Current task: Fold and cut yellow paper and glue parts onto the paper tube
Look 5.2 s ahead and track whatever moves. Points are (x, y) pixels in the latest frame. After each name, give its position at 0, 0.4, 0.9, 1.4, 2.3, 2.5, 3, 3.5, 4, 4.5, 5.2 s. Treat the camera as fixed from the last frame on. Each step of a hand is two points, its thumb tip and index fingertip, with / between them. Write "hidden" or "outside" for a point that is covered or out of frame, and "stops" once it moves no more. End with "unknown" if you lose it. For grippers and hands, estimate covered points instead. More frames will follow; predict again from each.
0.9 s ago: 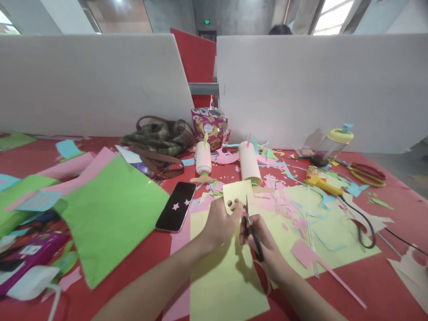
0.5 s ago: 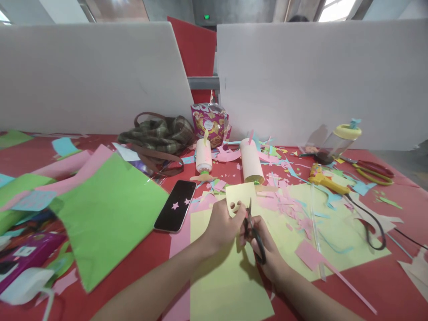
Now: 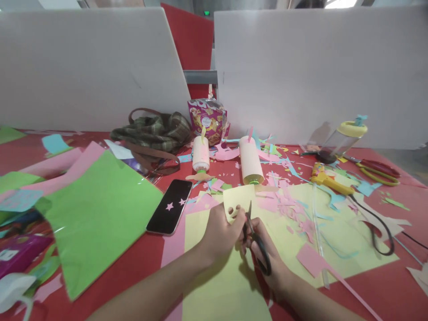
left hand: (245, 211)/(243, 230) (244, 211)/(239, 229) (241, 213)/(236, 226) (244, 213)/(240, 228) (245, 213)/(242, 232) (245, 213)/(241, 233) (246, 212)/(241, 230) (247, 214)/(242, 235) (246, 212)/(241, 227) (246, 212)/(240, 221) (241, 212)/(234, 222)
right hand: (255, 243)/(249, 240) (254, 242)/(251, 240) (250, 243)/(250, 242) (253, 243)/(251, 241) (253, 242)/(252, 241) (252, 242)/(251, 242) (253, 243)/(252, 242) (257, 244)/(252, 243) (257, 244)/(253, 242) (256, 244)/(253, 241) (253, 249)/(253, 247)

